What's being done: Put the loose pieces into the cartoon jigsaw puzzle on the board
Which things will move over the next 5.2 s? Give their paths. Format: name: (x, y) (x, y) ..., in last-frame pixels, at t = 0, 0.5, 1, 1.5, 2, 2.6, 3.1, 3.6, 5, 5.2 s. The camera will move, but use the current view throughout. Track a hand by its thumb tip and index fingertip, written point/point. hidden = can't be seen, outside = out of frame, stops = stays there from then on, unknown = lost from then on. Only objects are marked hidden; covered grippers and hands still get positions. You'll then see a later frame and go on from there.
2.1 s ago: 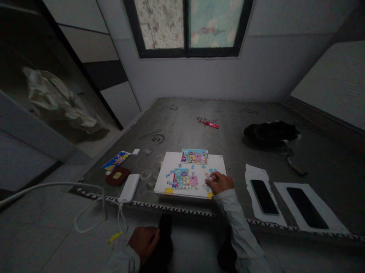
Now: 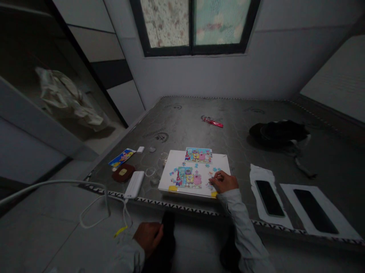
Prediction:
right hand: (211, 178)/(215, 178) (211, 177)/(215, 179) (210, 179)/(215, 181) (210, 179)/(216, 182) (214, 175)/(214, 173) (219, 174)/(216, 169) (218, 174)/(216, 170) (214, 177)/(213, 173) (212, 179)/(214, 176) (212, 178)/(214, 177)

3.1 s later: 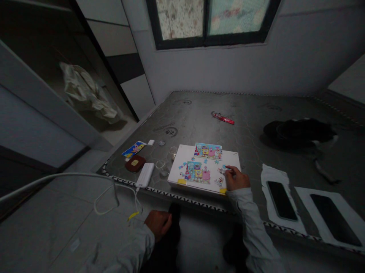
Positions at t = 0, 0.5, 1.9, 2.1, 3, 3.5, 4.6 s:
small pink and white puzzle piece: (226, 172) (221, 171) (221, 172) (219, 173) (197, 177) (182, 168) (179, 168)
right hand: (227, 171)/(226, 167) (224, 174)/(223, 170) (221, 176)/(223, 173) (221, 175)/(223, 174) (200, 179)/(200, 176) (182, 167)/(185, 165) (180, 169)/(181, 167)

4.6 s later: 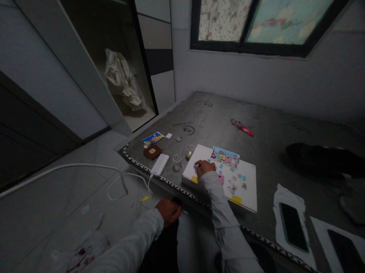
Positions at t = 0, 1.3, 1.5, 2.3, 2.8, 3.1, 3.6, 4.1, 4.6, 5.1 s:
right hand: (195, 167)/(196, 165) (231, 180)/(229, 176) (231, 180)/(229, 176) (232, 181)/(228, 175) (232, 182)/(229, 177) (229, 182)/(228, 180) (229, 181)/(229, 179) (227, 180)/(229, 179) stops

